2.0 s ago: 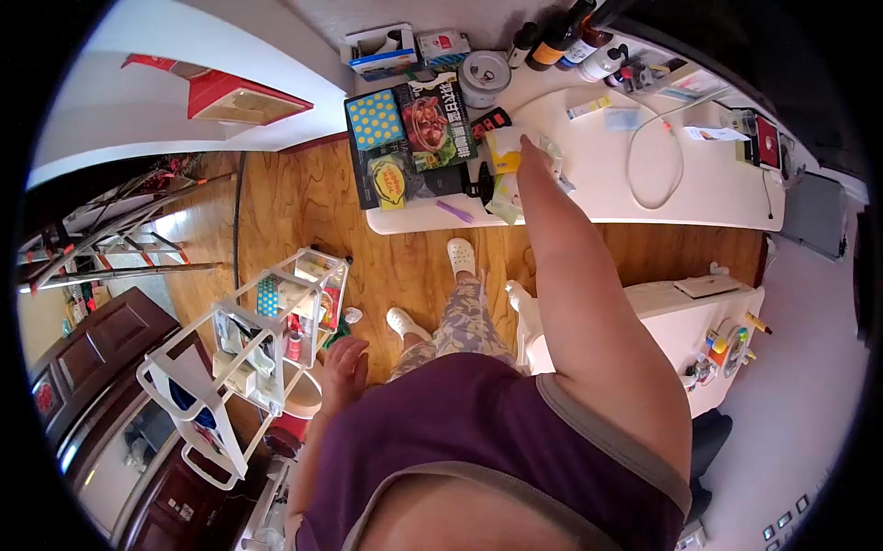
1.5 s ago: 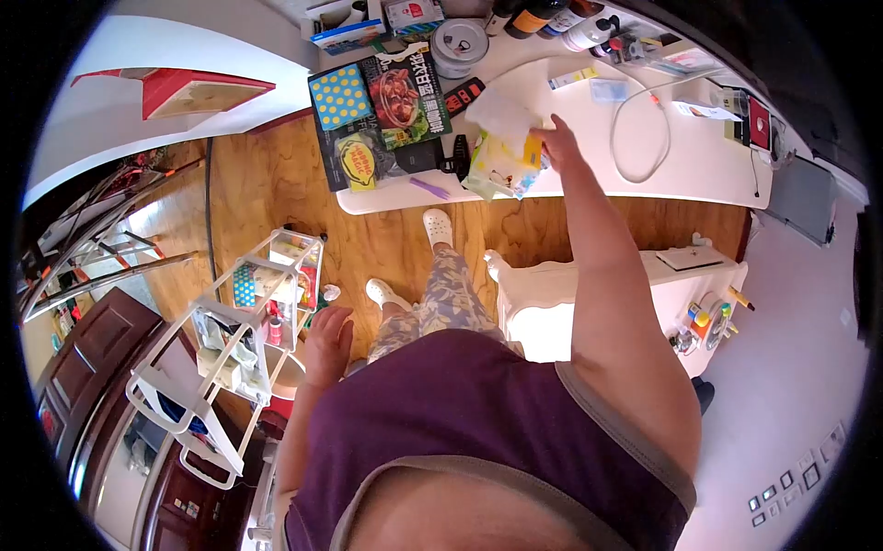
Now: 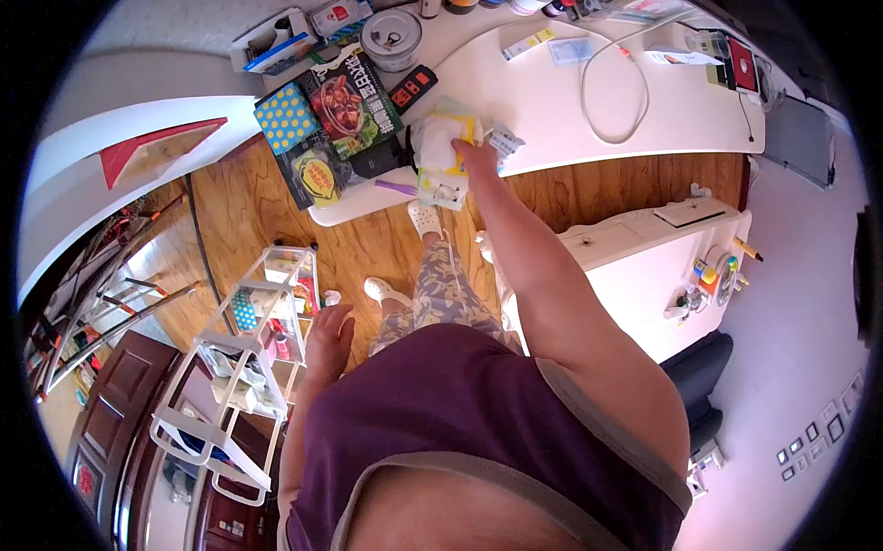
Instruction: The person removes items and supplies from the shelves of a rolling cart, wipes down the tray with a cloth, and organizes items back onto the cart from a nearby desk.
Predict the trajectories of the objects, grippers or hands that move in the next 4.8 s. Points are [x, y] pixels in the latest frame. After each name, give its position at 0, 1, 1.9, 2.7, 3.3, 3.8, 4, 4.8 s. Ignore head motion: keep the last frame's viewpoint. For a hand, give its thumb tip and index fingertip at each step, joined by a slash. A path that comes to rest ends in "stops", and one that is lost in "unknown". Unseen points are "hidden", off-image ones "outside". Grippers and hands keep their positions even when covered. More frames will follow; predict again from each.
yellow wet wipes pack: [446, 154] [481, 137] [237, 500] [210, 458] [205, 439] stops
dark blue cloth: [193, 438] [193, 438] hidden [196, 421] [233, 438] [247, 447] [279, 403] [344, 360]
black makeup brush: hidden [446, 165] [446, 165] [446, 165] [446, 165] [446, 165] [446, 165] [450, 139]
light blue and white packet: [502, 143] [426, 141] [252, 479] [239, 483] [246, 477] stops
left hand: [350, 322]/[348, 309] [338, 360]/[333, 348] [255, 499]/[242, 485] [243, 492]/[232, 496] [212, 436]/[197, 433] [241, 494]/[220, 490] [269, 441]/[260, 417] [325, 357]/[327, 346]
right hand: [451, 143]/[464, 140] [490, 116]/[461, 111] [217, 500]/[221, 500] [217, 448]/[198, 450] [229, 468]/[231, 464] [262, 473]/[236, 467] [292, 457]/[256, 440] [417, 165]/[437, 132]

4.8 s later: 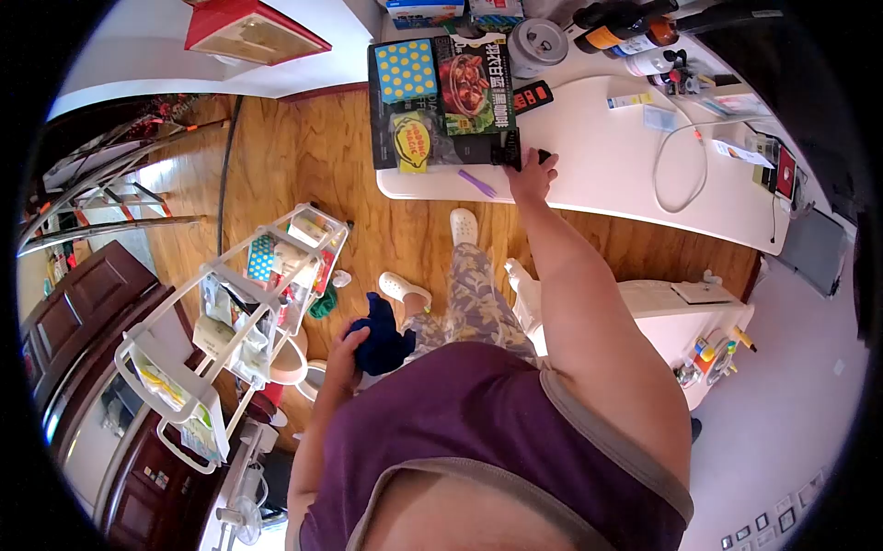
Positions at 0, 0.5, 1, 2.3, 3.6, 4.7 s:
dark blue cloth: [378, 340] [378, 326] [377, 336] [375, 345] [372, 348] [306, 435]
black hair claw clip: [512, 149] [521, 151] [459, 196] [467, 195] [470, 199] [150, 432]
black makeup brush: [544, 158] hidden hidden hidden hidden [192, 465]
purple comb: [477, 182] [477, 182] [466, 178] hidden [475, 178] [138, 433]
left hand: [366, 330]/[368, 320] [369, 317]/[371, 307] [367, 328]/[369, 316] [371, 339]/[373, 329] [366, 342]/[369, 331] [293, 429]/[294, 415]
right hand: [508, 170]/[537, 147] [518, 170]/[538, 153] [471, 210]/[475, 183] [483, 206]/[478, 179] [481, 214]/[485, 192] [171, 466]/[161, 454]

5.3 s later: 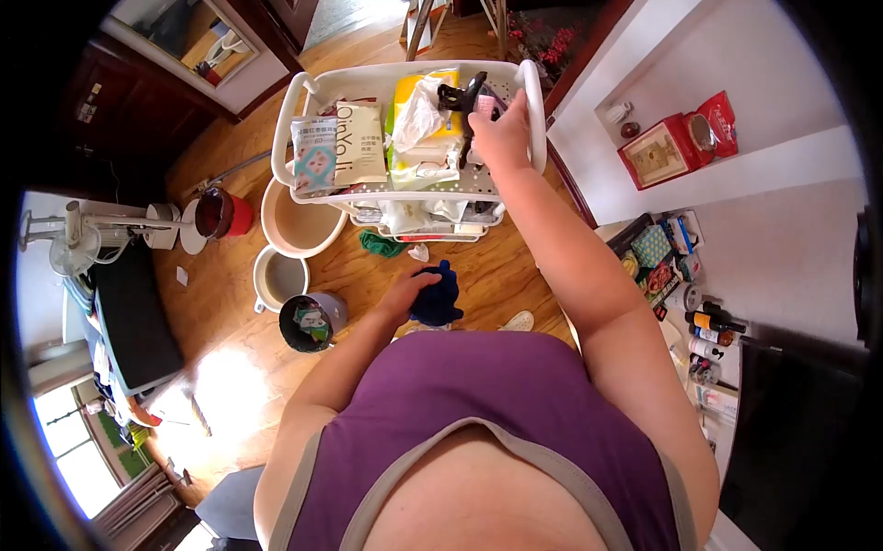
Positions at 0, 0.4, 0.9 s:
dark blue cloth: [436, 296] [444, 296] [487, 302]
left hand: [437, 276]/[444, 272] [448, 276]/[455, 271] [490, 287]/[490, 283]
right hand: [472, 111]/[523, 90] [493, 258]/[482, 230] [593, 303]/[593, 305]

